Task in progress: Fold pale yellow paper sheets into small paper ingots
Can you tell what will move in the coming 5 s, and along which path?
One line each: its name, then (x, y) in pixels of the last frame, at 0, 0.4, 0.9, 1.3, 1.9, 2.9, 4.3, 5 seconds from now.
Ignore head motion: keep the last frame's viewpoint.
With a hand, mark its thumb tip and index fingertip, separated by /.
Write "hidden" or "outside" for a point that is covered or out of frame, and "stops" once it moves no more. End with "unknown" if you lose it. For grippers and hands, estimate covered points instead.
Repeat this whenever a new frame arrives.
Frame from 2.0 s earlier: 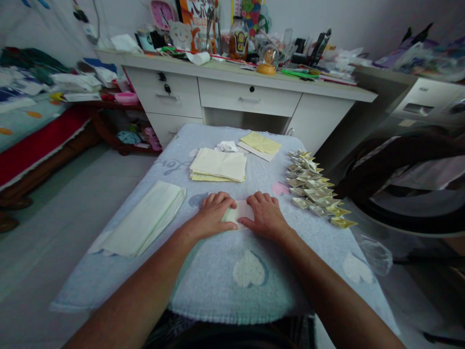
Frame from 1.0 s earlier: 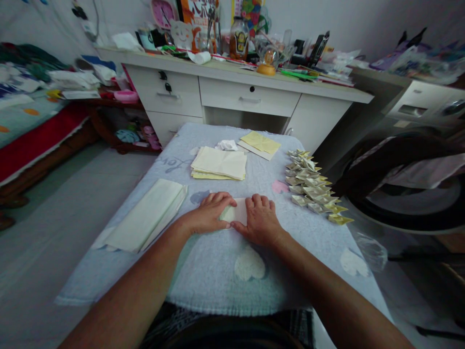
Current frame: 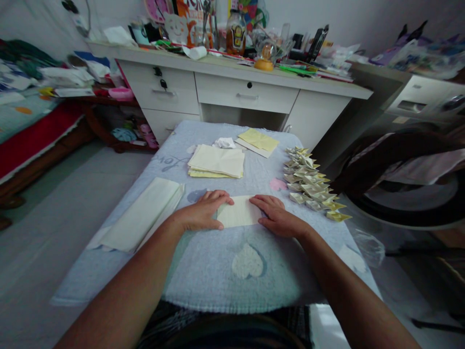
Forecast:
pale yellow paper sheet: (239, 211) (237, 210) (240, 211) (240, 211) (241, 210) (244, 187) (242, 191) (242, 190)
left hand: (220, 226)/(233, 206) (229, 223)/(233, 206) (226, 228)/(234, 206) (224, 227)/(234, 206) (234, 217)/(234, 194) (234, 193)/(234, 185) (231, 198)/(232, 190) (229, 194)/(233, 192)
right hand: (260, 219)/(250, 201) (233, 220)/(246, 201) (246, 221)/(253, 192) (269, 218)/(272, 194) (252, 202)/(252, 196) (261, 189)/(266, 193) (256, 197)/(254, 191) (256, 197)/(254, 192)

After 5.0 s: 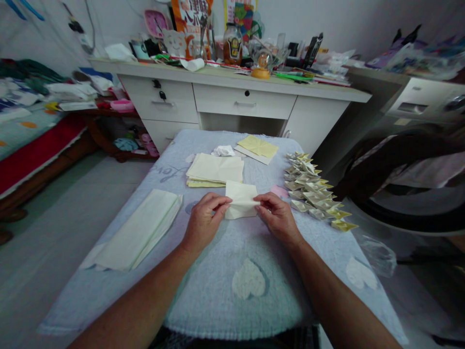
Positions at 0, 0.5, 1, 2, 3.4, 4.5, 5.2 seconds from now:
pale yellow paper sheet: (241, 201) (243, 212) (243, 213) (248, 217) (243, 202) (240, 207) (241, 207)
left hand: (228, 205)/(232, 203) (229, 206)/(232, 207) (232, 208)/(231, 210) (231, 210)/(232, 208) (234, 210)/(233, 208) (230, 224)/(235, 221) (232, 218)/(231, 220)
right hand: (256, 207)/(254, 202) (254, 209)/(254, 208) (253, 208)/(256, 210) (258, 202)/(256, 203) (250, 230)/(239, 220) (245, 223)/(248, 227) (248, 216)/(253, 221)

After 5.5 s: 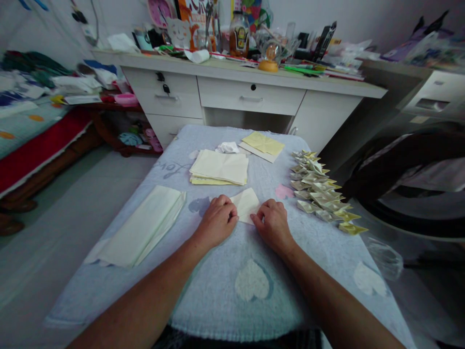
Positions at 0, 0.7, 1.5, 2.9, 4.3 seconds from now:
pale yellow paper sheet: (245, 206) (245, 205) (245, 203) (250, 209) (251, 222)
left hand: (235, 217)/(236, 219) (234, 216)/(237, 216) (238, 216)/(244, 217) (234, 217)/(237, 198) (242, 213)/(243, 199)
right hand: (253, 215)/(258, 220) (254, 215)/(258, 220) (252, 215)/(247, 215) (270, 227)/(264, 192) (263, 205)/(264, 198)

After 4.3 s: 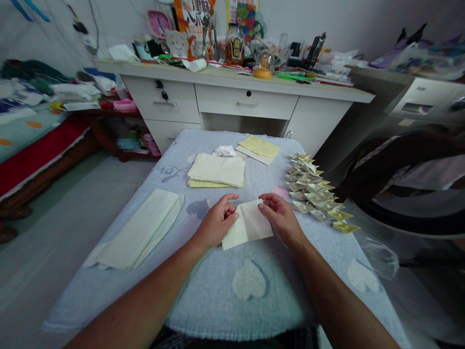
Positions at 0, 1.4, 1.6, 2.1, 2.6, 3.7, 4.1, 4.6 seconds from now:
pale yellow paper sheet: (247, 223) (245, 228) (245, 229) (244, 229) stops
left hand: (238, 215)/(240, 201) (238, 221)/(243, 217) (239, 222)/(242, 217) (238, 222)/(242, 215) (238, 222)/(244, 211) (238, 222)/(245, 214) (241, 221)/(245, 217) (241, 224)/(244, 223)
right hand: (258, 206)/(259, 199) (252, 215)/(250, 216) (254, 216)/(250, 219) (252, 223)/(244, 224) (250, 225)/(243, 227) (250, 229)/(244, 226) (251, 229)/(245, 227) (254, 233)/(243, 226)

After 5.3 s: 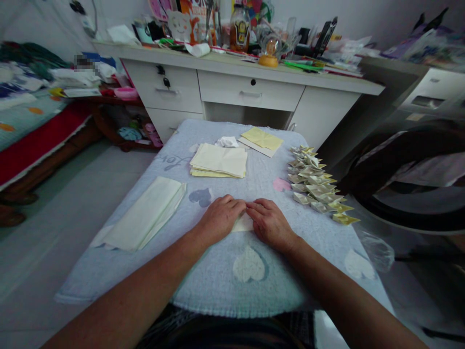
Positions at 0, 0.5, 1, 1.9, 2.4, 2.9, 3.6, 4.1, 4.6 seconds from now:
left hand: (243, 214)/(244, 212) (240, 216)/(247, 213) (238, 218)/(246, 215) (237, 224)/(245, 217) (239, 232)/(242, 223) (240, 225)/(239, 228) (237, 219)/(234, 222) (235, 217)/(230, 219) (230, 216)/(231, 212)
right hand: (256, 220)/(243, 212) (267, 230)/(257, 224) (279, 240)/(266, 231) (252, 233)/(247, 217) (252, 224)/(252, 224) (250, 226)/(245, 222) (252, 218)/(253, 220) (256, 215)/(261, 217) (259, 213)/(265, 213)

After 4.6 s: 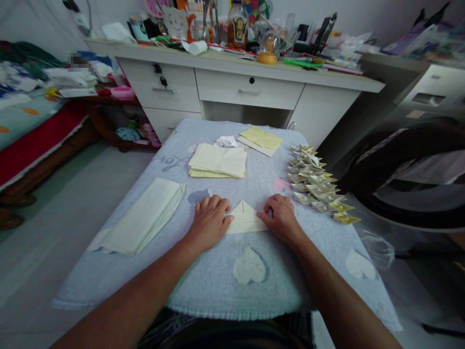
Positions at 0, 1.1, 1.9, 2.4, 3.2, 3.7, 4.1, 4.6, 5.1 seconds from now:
pale yellow paper sheet: (244, 218) (241, 219) (245, 219) (241, 220) (248, 201) (244, 202) stops
left hand: (230, 217)/(230, 213) (227, 220)/(227, 219) (222, 220)/(226, 218) (231, 221)/(236, 200) (240, 211)/(232, 190) (235, 217)/(238, 214) (228, 216)/(231, 214) (232, 211)/(228, 213) (230, 206)/(225, 212)
right hand: (259, 213)/(265, 213) (246, 219)/(255, 215) (269, 215)/(267, 209) (247, 217)/(252, 211) (249, 205)/(247, 200) (258, 213)/(250, 208) (259, 213)/(251, 211) (257, 207)/(255, 208) (257, 202)/(261, 206)

